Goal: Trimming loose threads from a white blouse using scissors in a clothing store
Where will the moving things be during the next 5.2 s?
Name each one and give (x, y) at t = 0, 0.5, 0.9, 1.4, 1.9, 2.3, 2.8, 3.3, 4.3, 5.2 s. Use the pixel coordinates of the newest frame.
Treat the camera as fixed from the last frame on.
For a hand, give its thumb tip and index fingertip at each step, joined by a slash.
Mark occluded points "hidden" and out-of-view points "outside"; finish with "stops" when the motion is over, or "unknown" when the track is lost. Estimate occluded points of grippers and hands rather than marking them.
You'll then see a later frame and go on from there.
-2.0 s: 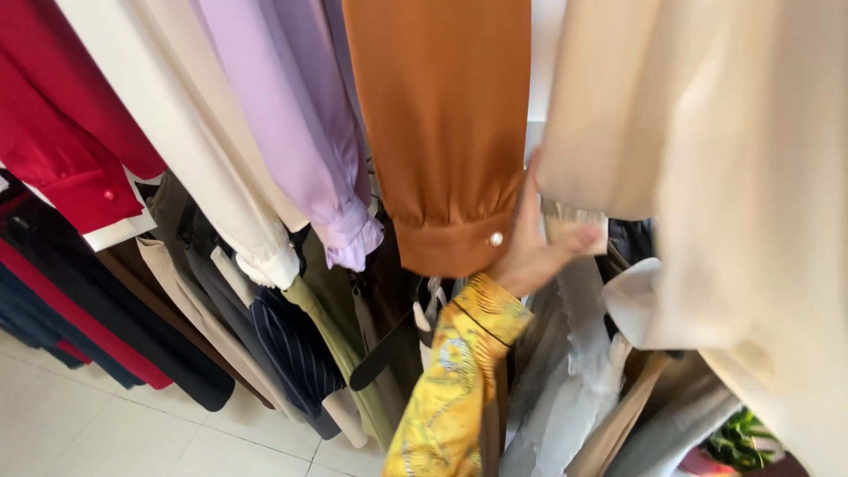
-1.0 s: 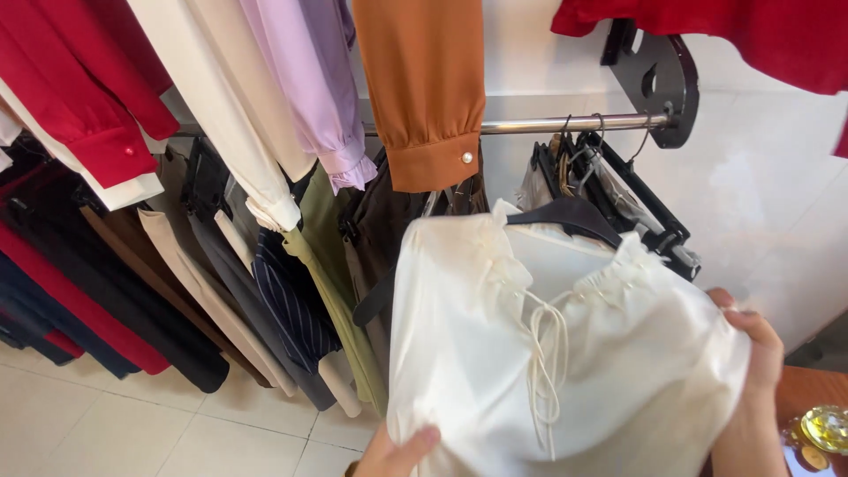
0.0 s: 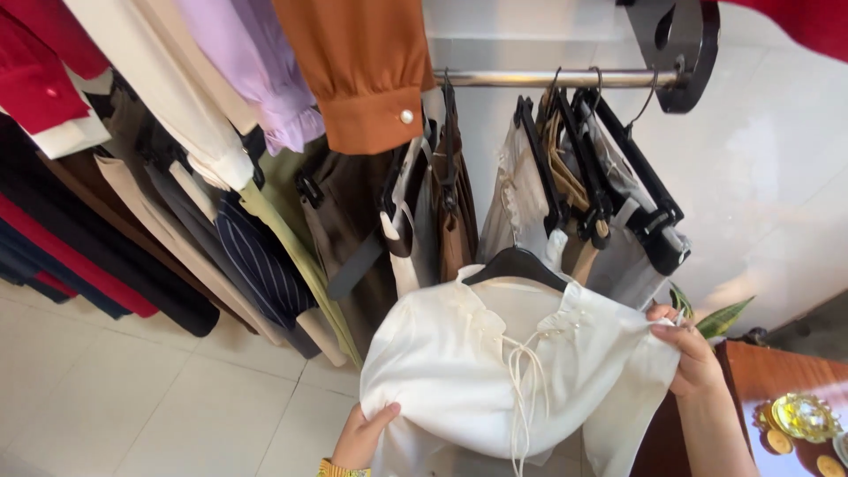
white tie-neck blouse on black hanger: (517, 368) (530, 314) (532, 289) (546, 297) (551, 285) (560, 285) (586, 278) (601, 265) (595, 261) (591, 242)
small red-handled thread scissors: (678, 319) (746, 274) (724, 230) (669, 255) (619, 277) (583, 293) (570, 275) (595, 270) (590, 271) (618, 267)
left hand: (397, 401)/(401, 389) (403, 383)/(406, 375) (417, 329)/(416, 312) (402, 348)/(404, 336) (402, 355)/(402, 344) (409, 356)/(407, 349) (498, 329)/(482, 309) (565, 288)/(555, 279) (547, 276)/(539, 281) (550, 261)/(555, 255)
right hand: (658, 326)/(656, 316) (731, 279)/(731, 274) (699, 230)/(700, 222) (794, 293)/(761, 279) (590, 290)/(582, 279) (566, 281)/(573, 260) (552, 280)/(544, 271) (567, 271)/(558, 273) (570, 275)/(557, 272) (586, 259)/(577, 260)

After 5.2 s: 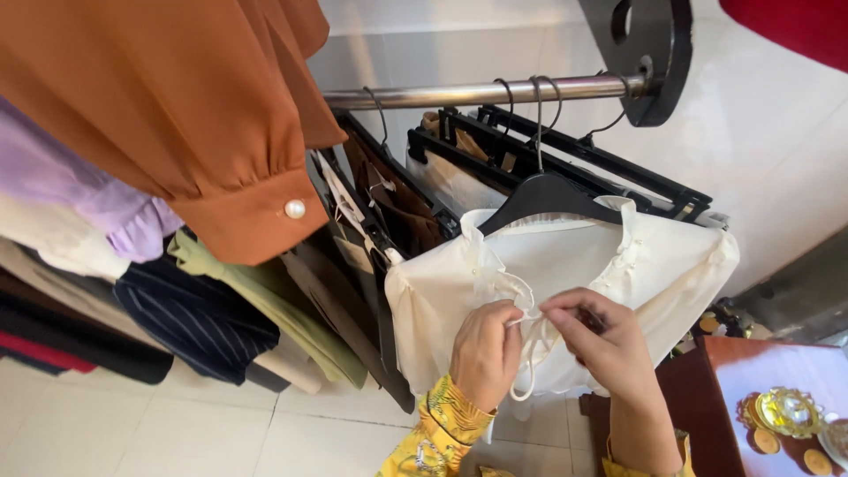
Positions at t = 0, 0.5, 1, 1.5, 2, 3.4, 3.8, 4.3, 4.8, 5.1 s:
white tie-neck blouse on black hanger: (556, 291) (571, 305) (574, 310) (575, 314) (573, 309) (570, 307) (570, 308) (570, 307) (565, 305) (562, 308)
small red-handled thread scissors: (590, 318) (558, 444) (580, 365) (571, 354) (567, 346) (568, 346) (565, 345) (599, 329) (597, 353) (569, 358)
left hand: (511, 321)/(517, 312) (528, 313)/(521, 311) (549, 333)/(537, 345) (542, 340)/(537, 353) (541, 339)/(537, 351) (546, 343)/(536, 355) (547, 345)/(537, 358) (549, 339)/(534, 345) (529, 334)/(524, 326) (532, 336)/(533, 324)
right hand: (553, 311)/(543, 311) (539, 462)/(533, 464) (565, 368)/(576, 352) (556, 356)/(563, 342) (552, 351)/(559, 338) (552, 353)/(554, 339) (552, 355)/(554, 340) (593, 334)/(589, 321) (573, 333)/(568, 336) (549, 340)/(544, 346)

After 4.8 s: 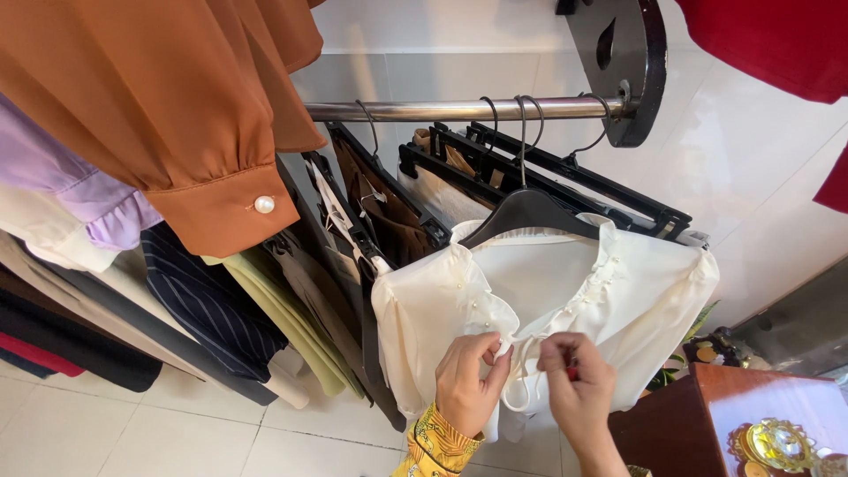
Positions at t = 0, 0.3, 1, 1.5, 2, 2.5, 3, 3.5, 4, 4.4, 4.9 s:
small red-handled thread scissors: (572, 368) (544, 372) (604, 397) (554, 398) (578, 400) (565, 365) (593, 424) outside outside (588, 383) (560, 349)
left hand: (503, 345)/(497, 336) (506, 347)/(507, 335) (530, 344)/(515, 307) (510, 294)/(513, 296) (494, 337)/(502, 348) (537, 347)/(536, 339) (523, 358)/(531, 372) (534, 347)/(529, 322) (540, 318)/(544, 311) (548, 325)/(542, 317) (532, 331)/(527, 342)
right hand: (549, 347)/(544, 350) (525, 353)/(520, 359) (589, 376)/(574, 385) (538, 387)/(529, 399) (564, 388)/(552, 398) (543, 352)/(547, 337) (572, 415)/(563, 429) outside (608, 476)/(615, 472) (568, 364)/(561, 350) (537, 343)/(528, 341)

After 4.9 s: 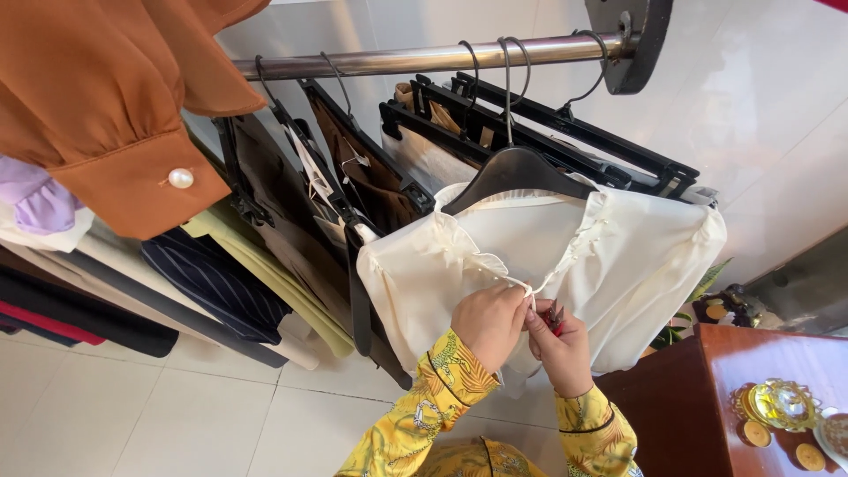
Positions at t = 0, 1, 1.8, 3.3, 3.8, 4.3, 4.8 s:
small red-handled thread scissors: (553, 318) (556, 315) (641, 363) (587, 304) (592, 282) (576, 312) (659, 275)
left hand: (522, 301)/(517, 312) (508, 215)/(505, 239) (461, 294)/(479, 310) (539, 271)/(554, 265) (538, 299)/(558, 293) (555, 313)/(555, 310) (512, 321)/(524, 312)
right hand: (528, 312)/(520, 311) (537, 304)/(522, 308) (605, 343)/(610, 338) (562, 282)/(562, 288) (568, 266)/(536, 259) (569, 260)/(525, 255) (622, 261)/(614, 278)

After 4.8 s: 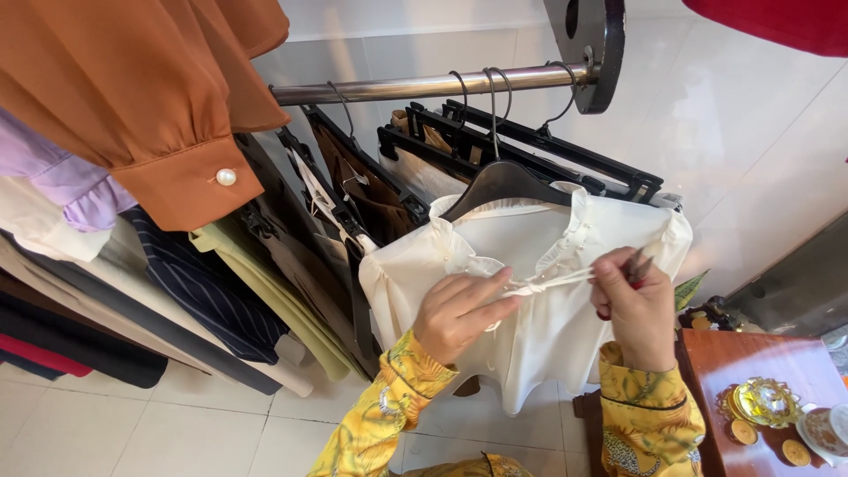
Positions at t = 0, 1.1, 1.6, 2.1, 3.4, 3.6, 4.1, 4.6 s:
small red-handled thread scissors: (635, 269) (612, 327) (615, 331) (629, 328) (669, 311) (684, 310) (669, 313) (635, 364)
left hand: (506, 309)/(517, 301) (517, 298)/(505, 279) (475, 298)/(482, 296) (430, 277)/(432, 293) (439, 297)/(414, 312) (436, 304)/(410, 318) (442, 317)/(447, 320) (498, 299)/(501, 272)
right hand: (602, 258)/(596, 274) (620, 292)/(610, 313) (619, 297)/(612, 307) (641, 291)/(641, 305) (689, 279)/(688, 298) (705, 280)/(701, 298) (673, 283)/(674, 299) (622, 337)/(616, 329)

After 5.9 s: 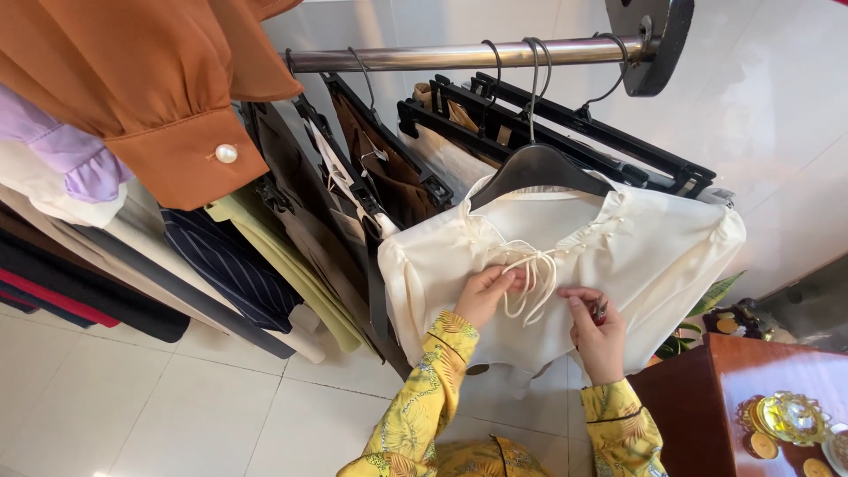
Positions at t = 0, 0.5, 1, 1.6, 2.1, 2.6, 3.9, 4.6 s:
small red-handled thread scissors: (598, 310) (584, 314) (632, 386) (616, 405) (556, 401) (549, 373) (565, 345) (566, 339)
left hand: (514, 272)/(524, 269) (505, 306)/(519, 296) (443, 356)/(433, 372) (431, 392)/(426, 393) (442, 364)/(456, 378) (472, 299)/(498, 303) (505, 345)/(524, 344) (509, 351)/(503, 353)
right hand: (572, 297)/(564, 293) (561, 306)/(558, 300) (610, 362)/(606, 358) (592, 384)/(584, 379) (526, 406)/(526, 369) (519, 371)/(520, 357) (539, 336)/(534, 348) (541, 325)/(549, 358)

